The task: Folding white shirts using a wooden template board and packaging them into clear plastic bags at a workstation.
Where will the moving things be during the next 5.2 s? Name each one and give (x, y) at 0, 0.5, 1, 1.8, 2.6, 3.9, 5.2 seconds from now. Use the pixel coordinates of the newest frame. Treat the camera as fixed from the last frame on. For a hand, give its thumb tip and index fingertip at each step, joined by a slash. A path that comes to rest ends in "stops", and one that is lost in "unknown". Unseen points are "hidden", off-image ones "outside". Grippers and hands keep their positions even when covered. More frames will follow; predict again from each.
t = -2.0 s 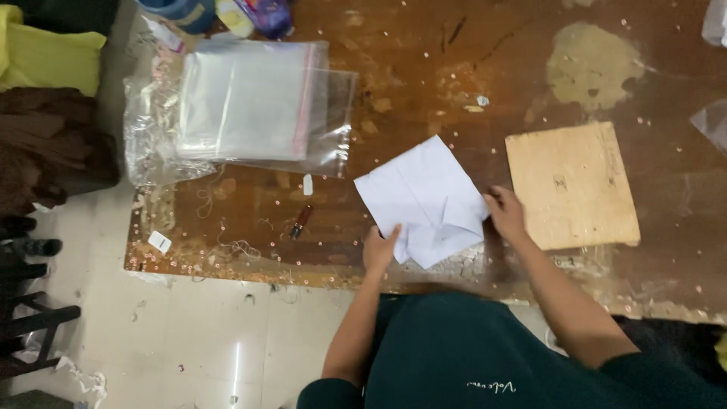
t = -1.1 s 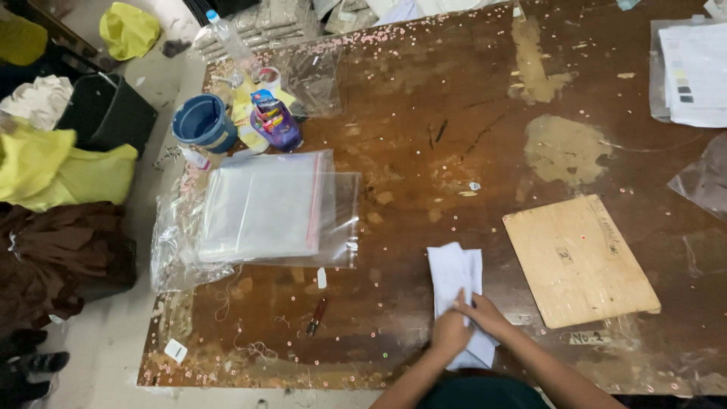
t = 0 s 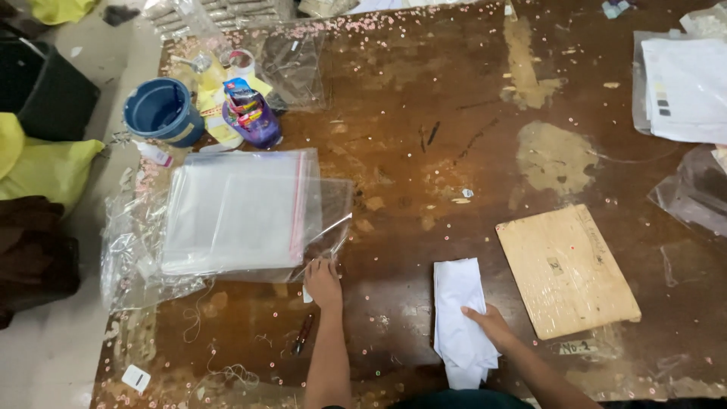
white shirt: (462, 319) (475, 318) (528, 334) (516, 341) (482, 279) (472, 291) (470, 287)
clear plastic bag: (298, 229) (371, 281) (413, 298) (473, 303) (487, 283) (459, 272) (461, 271)
clear plastic bag: hidden (378, 263) (435, 271) (452, 281) stops
left hand: (330, 262)/(330, 264) (424, 324)/(420, 325) (489, 350)/(477, 317) (498, 325)/(512, 320) (546, 365)/(570, 356) (489, 351)/(501, 328) (456, 318)/(444, 309)
right hand: (462, 308)/(463, 307) (481, 307)/(483, 304) (534, 330)/(530, 329) (517, 346)/(516, 336) (497, 288)/(525, 312) (476, 339)/(472, 310) (510, 315)/(521, 291)

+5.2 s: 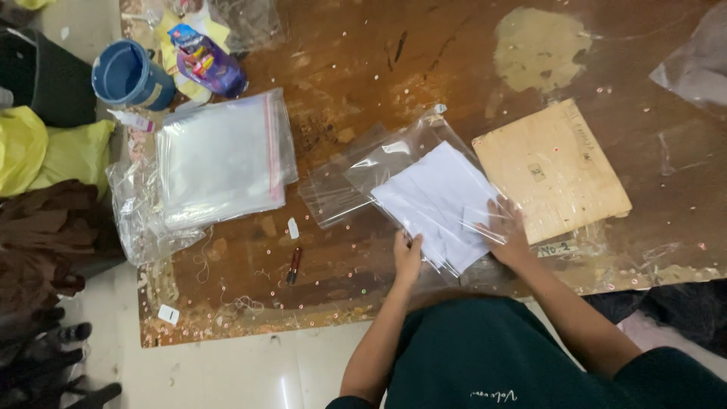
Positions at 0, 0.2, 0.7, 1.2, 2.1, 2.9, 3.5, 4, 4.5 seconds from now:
white shirt: (438, 206) (443, 202) (447, 212) (452, 236) (445, 186) stops
clear plastic bag: (427, 191) (435, 194) (437, 192) (445, 218) (450, 191) (450, 192) (448, 193) stops
left hand: (418, 235)/(410, 229) (452, 213)/(442, 194) (428, 266)/(402, 249) (410, 288)/(401, 262) (413, 265)/(409, 253) (406, 252)/(411, 253) (408, 254)/(413, 256) (408, 258)/(413, 259) (399, 253)/(407, 261)
right hand: (478, 228)/(491, 203) (462, 245)/(467, 220) (491, 263)/(490, 269) (508, 264)/(515, 262) (463, 266)/(461, 254) (446, 264)/(445, 263) (431, 275)/(427, 268) (417, 277)/(415, 272) (580, 234)/(577, 228)

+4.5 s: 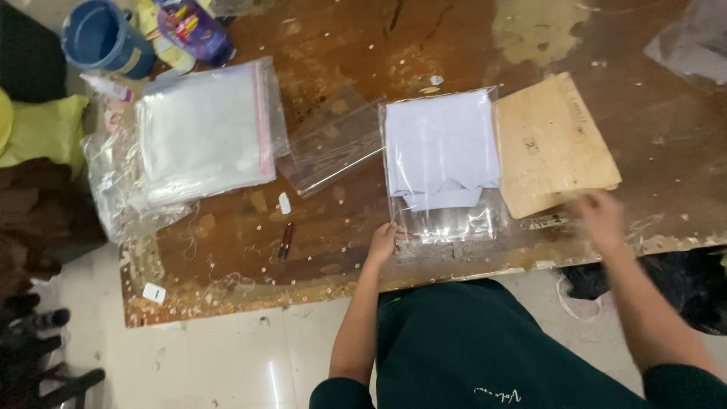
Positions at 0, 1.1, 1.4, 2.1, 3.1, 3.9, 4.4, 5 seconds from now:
white shirt: (441, 148) (441, 148) (441, 148) (441, 148) (441, 148) (437, 169) stops
left hand: (395, 222)/(403, 230) (384, 226)/(393, 234) (373, 225)/(373, 212) (410, 247)/(401, 241) (404, 234)/(409, 215) (380, 214)/(377, 221) (380, 217)/(377, 223) (381, 214)/(372, 213)
right hand: (576, 201)/(573, 195) (676, 217)/(667, 220) (636, 232)/(678, 216) (476, 245)/(474, 240) (506, 244)/(511, 238) (522, 204)/(518, 210) (419, 255)/(413, 230) (470, 239)/(480, 209)

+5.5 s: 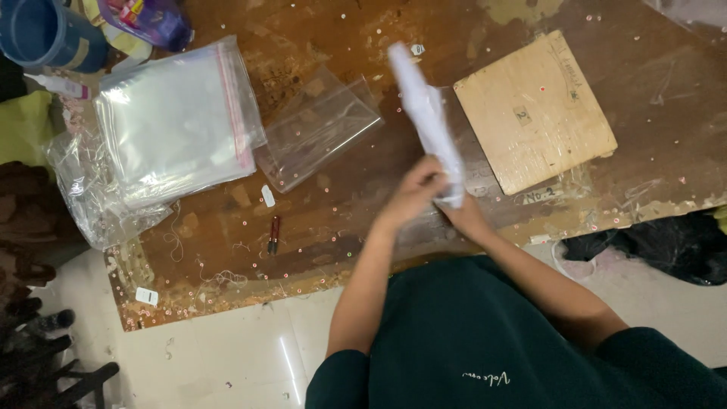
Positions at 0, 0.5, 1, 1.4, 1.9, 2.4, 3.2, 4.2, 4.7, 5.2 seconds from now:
white shirt: (428, 123) (454, 108) outside hidden hidden hidden hidden (604, 40) stops
clear plastic bag: (428, 123) (452, 109) outside hidden hidden hidden hidden (607, 49) stops
clear plastic bag: (318, 130) (318, 130) (318, 130) (312, 129) (352, 201) (296, 195) (226, 135) hidden hidden hidden
left hand: (446, 176)/(452, 168) (404, 176)/(400, 164) (335, 145)/(337, 146) (341, 140)/(338, 133) (333, 167)/(341, 172) (245, 157)/(240, 163) (269, 151)/(254, 136) outside outside outside
right hand: (429, 198)/(444, 168) (457, 175)/(452, 180) outside (354, 121)/(364, 115) (354, 182)/(343, 183) (371, 182)/(344, 186) (280, 139)/(287, 130) outside outside outside

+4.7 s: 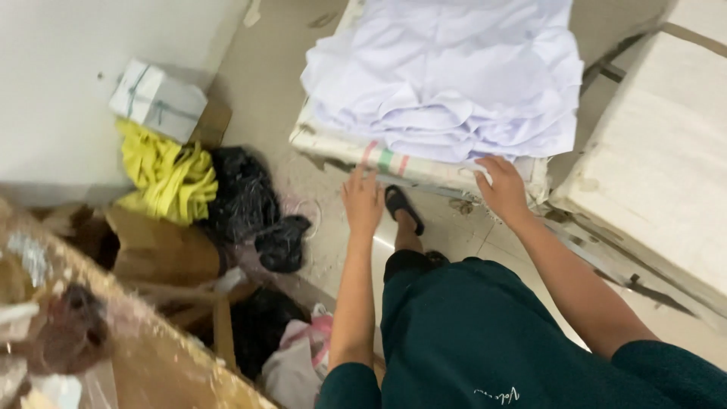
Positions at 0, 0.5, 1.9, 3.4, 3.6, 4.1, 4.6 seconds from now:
white shirt: (449, 68) (441, 70) (320, 240) outside outside outside outside
left hand: (379, 185)/(376, 174) (355, 109)/(363, 98) outside/(278, 407) outside outside outside outside
right hand: (476, 173)/(474, 161) (500, 111)/(499, 106) (294, 228)/(281, 231) outside outside outside unknown

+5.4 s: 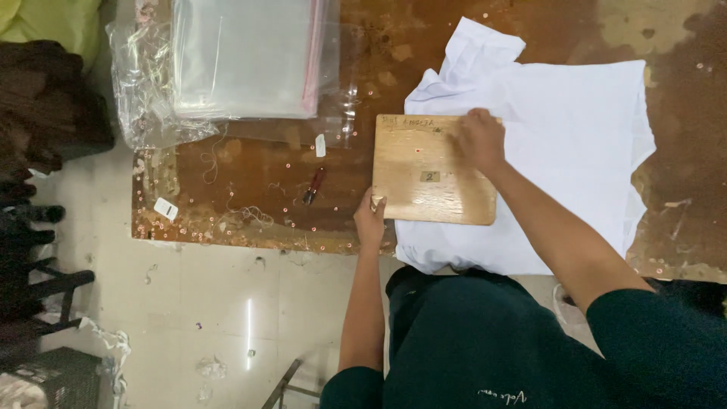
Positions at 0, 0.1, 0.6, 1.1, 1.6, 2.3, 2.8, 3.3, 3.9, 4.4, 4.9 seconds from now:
white shirt: (525, 161) (525, 161) (525, 161) (519, 165) (531, 174) (548, 150) (544, 144) (553, 133) (541, 131) (532, 164) (532, 163)
left hand: (383, 196)/(371, 188) (383, 194)/(371, 185) (384, 199)/(369, 191) (409, 264)/(397, 262) (441, 254)/(430, 248) (457, 205)/(456, 199) (465, 209)/(463, 193) (470, 127)/(452, 112) (451, 68)/(450, 67) (433, 139)/(426, 125) (473, 166)/(477, 150)
right hand: (462, 133)/(464, 125) (461, 162)/(464, 150) (598, 257)/(611, 248) (594, 264)/(576, 266) (613, 258)/(607, 260) (561, 229)/(570, 215) (596, 207)/(608, 191) (548, 126)/(553, 110) (621, 84)/(622, 79) (610, 160)/(618, 146) (496, 177)/(492, 159)

